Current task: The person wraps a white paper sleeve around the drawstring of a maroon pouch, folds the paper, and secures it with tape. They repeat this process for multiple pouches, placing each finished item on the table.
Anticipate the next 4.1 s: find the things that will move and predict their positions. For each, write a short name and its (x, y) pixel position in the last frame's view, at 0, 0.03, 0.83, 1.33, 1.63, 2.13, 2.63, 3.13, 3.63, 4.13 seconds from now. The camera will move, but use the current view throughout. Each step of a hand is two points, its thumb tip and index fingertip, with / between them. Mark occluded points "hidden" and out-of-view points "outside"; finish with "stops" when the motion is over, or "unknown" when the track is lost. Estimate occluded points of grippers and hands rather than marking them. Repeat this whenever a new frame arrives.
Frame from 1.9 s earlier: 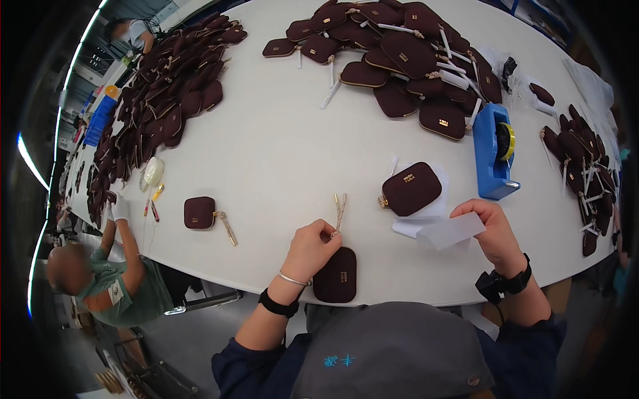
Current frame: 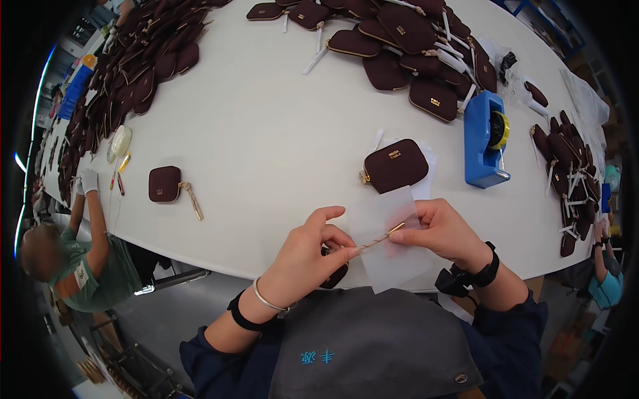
maroon pouch with drawstring: (333, 271) (334, 271) (339, 260) (328, 231) (344, 266) (341, 259) (341, 256) (347, 251) stops
white paper sheet: (389, 239) (389, 239) (394, 265) (392, 269) (390, 257) (388, 257) (386, 251) (388, 250) (392, 253) (393, 245)
left hand: (354, 251)/(344, 211) (353, 250)/(342, 208) (354, 256)/(361, 239) (344, 258)/(350, 254) (348, 254)/(350, 247) (354, 245)/(350, 239) (354, 249)/(349, 224) (356, 260)/(359, 230) (364, 256)/(366, 233) (367, 249)/(366, 228)
right hand: (394, 236)/(385, 227) (394, 236)/(385, 228) (384, 246)/(386, 244) (383, 248)/(380, 252) (389, 248)/(388, 242) (382, 241)/(377, 237) (379, 249)/(378, 244) (382, 246)/(382, 244) (382, 249)/(384, 246) (384, 241)/(388, 244)

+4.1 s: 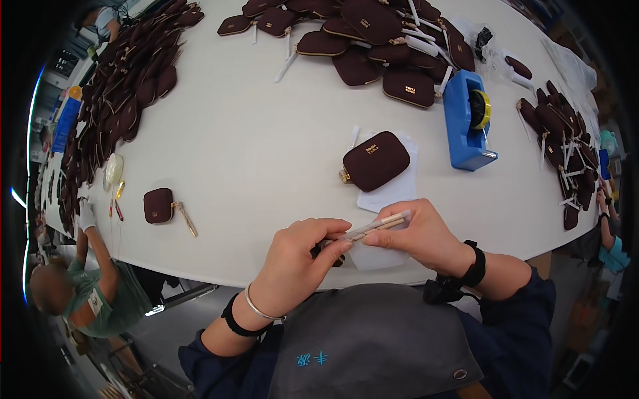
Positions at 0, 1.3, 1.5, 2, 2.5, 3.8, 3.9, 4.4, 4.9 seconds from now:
maroon pouch with drawstring: (327, 254) (327, 247) (328, 244) (328, 243) (327, 243) (319, 241) (317, 239) (319, 242) (309, 253)
white paper sheet: (375, 241) (372, 241) (372, 241) (371, 239) (370, 240) (367, 243) (365, 244) (367, 252) (350, 222)
left hand: (349, 248)/(347, 228) (352, 242)/(354, 223) (354, 238)/(354, 230) (351, 237)/(353, 226) (351, 237)/(351, 218) (346, 235)/(342, 228) (344, 235)/(341, 229) (344, 239)/(341, 235) (341, 256)/(335, 237)
right hand: (365, 239)/(371, 240) (365, 237)/(371, 242) (367, 234)/(372, 241) (368, 232)/(365, 232) (365, 231)/(362, 233) (389, 225)/(381, 226) (394, 223)/(386, 218) (377, 240)/(368, 232) (360, 236)/(362, 227)

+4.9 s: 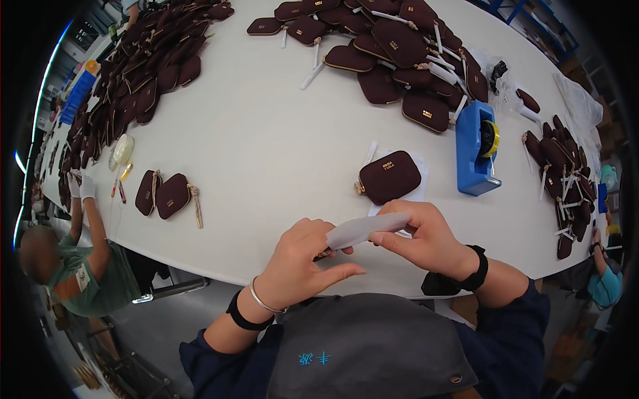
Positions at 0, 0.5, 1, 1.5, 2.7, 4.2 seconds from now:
maroon pouch with drawstring: (323, 255) (294, 250) (305, 256) (310, 235) (307, 265) (337, 257)
white paper sheet: (366, 229) (368, 243) (369, 241) (357, 241) (369, 236) (371, 236)
left hand: (354, 261)/(350, 242) (338, 250)/(344, 244) (333, 251)/(335, 246) (323, 251)/(331, 244) (334, 251)/(336, 245) (347, 249)/(346, 254)
right hand: (375, 244)/(376, 236) (374, 245)/(372, 241) (375, 241)/(374, 235) (371, 244)/(364, 233) (372, 240)/(377, 239) (499, 180)/(495, 182)

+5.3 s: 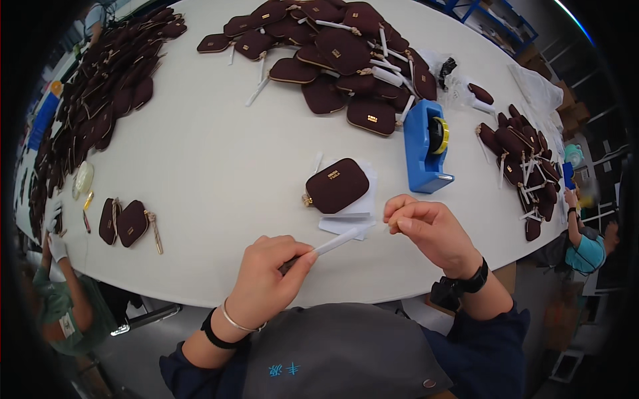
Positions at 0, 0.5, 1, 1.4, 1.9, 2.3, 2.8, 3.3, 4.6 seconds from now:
maroon pouch with drawstring: (290, 265) (306, 263) (303, 264) (297, 254) (288, 242) (314, 250) (247, 240) (258, 247) (370, 54)
white paper sheet: (337, 241) (336, 247) (341, 240) (349, 254) (334, 248) (347, 227) (330, 220) (250, 178) (390, 85)
maroon pouch with drawstring: (132, 222) (132, 222) (132, 222) (132, 222) (132, 222) (132, 222) (132, 222) (129, 225) (202, 275)
piece of clear tape: (377, 225) (340, 247) hidden hidden hidden hidden hidden hidden hidden
left hand: (309, 257)/(307, 259) (324, 256)/(322, 260) (323, 257)/(320, 258) (323, 257)/(321, 258) (323, 255)/(321, 255) (335, 246)/(336, 237) (308, 227)/(305, 202) (156, 223)/(159, 203) (203, 249)/(197, 243)
right hand: (398, 219)/(390, 223) (350, 242)/(340, 239) (342, 250)/(344, 226) (350, 280)/(347, 265) (340, 259)/(336, 242) (329, 269)/(312, 222) (292, 230)/(284, 213) (271, 222)/(279, 192) (399, 56)/(393, 68)

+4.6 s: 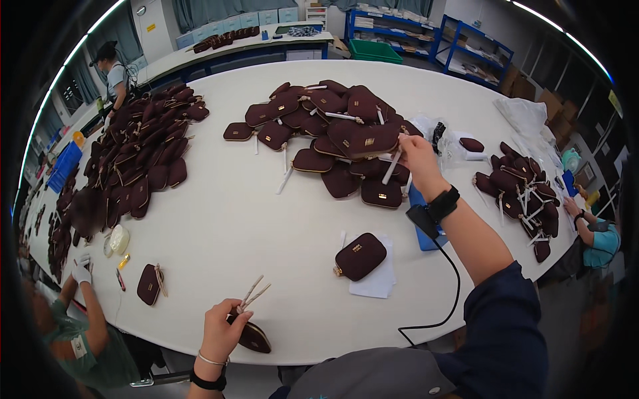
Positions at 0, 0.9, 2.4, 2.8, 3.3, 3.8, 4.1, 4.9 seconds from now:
maroon pouch with drawstring: (372, 140) (397, 145) stops
white paper sheet: (391, 168) (400, 182) stops
maroon pouch with drawstring: (250, 334) (301, 334) (298, 331) (283, 318) stops
maroon pouch with drawstring: (367, 168) (367, 168) (353, 178) (317, 271) (315, 294) hidden hidden (323, 317)
white paper sheet: hidden (370, 269) (382, 211) (354, 313) (360, 338) (353, 307) (368, 312) (375, 304)
left hand: (249, 313)/(243, 308) (284, 302)/(285, 301) (277, 301)/(277, 296) (324, 308)/(335, 298) (341, 322)/(350, 311) (336, 302)/(333, 296) (351, 307)/(348, 296) (340, 312)/(342, 291)
right hand: (395, 139)/(392, 150) (387, 249)/(387, 247) (370, 197)/(374, 199) (337, 295)/(340, 294) (329, 312)/(334, 319) (356, 288)/(351, 286) (365, 300)/(362, 295) (374, 293)/(369, 285)

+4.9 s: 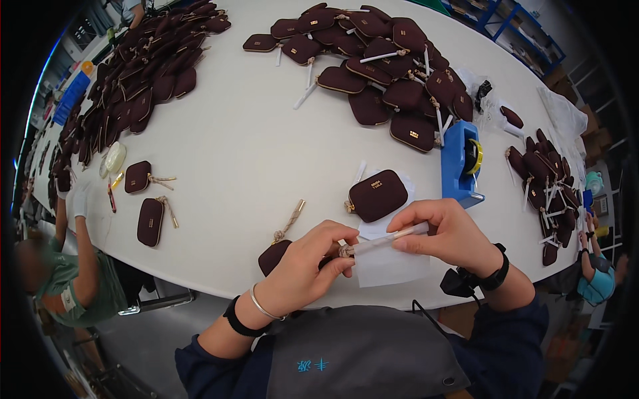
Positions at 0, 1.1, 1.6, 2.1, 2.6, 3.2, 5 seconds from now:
maroon pouch with drawstring: (327, 261) (328, 257) (325, 257) (321, 258) (320, 259) (358, 245) (347, 280)
white paper sheet: (392, 258) (383, 256) (383, 255) (382, 260) (383, 265) (406, 262) (415, 269)
left hand: (348, 259)/(357, 232) (350, 243)/(348, 245) (344, 248)/(351, 233) (343, 259)/(341, 235) (338, 268)/(343, 247) (372, 245)/(370, 232) (374, 271)/(385, 253)
right hand: (396, 245)/(390, 233) (389, 245)/(385, 234) (388, 240)/(384, 235) (383, 248)/(387, 249) (383, 257)/(392, 257) (395, 251)/(415, 253) (411, 255)/(423, 259)

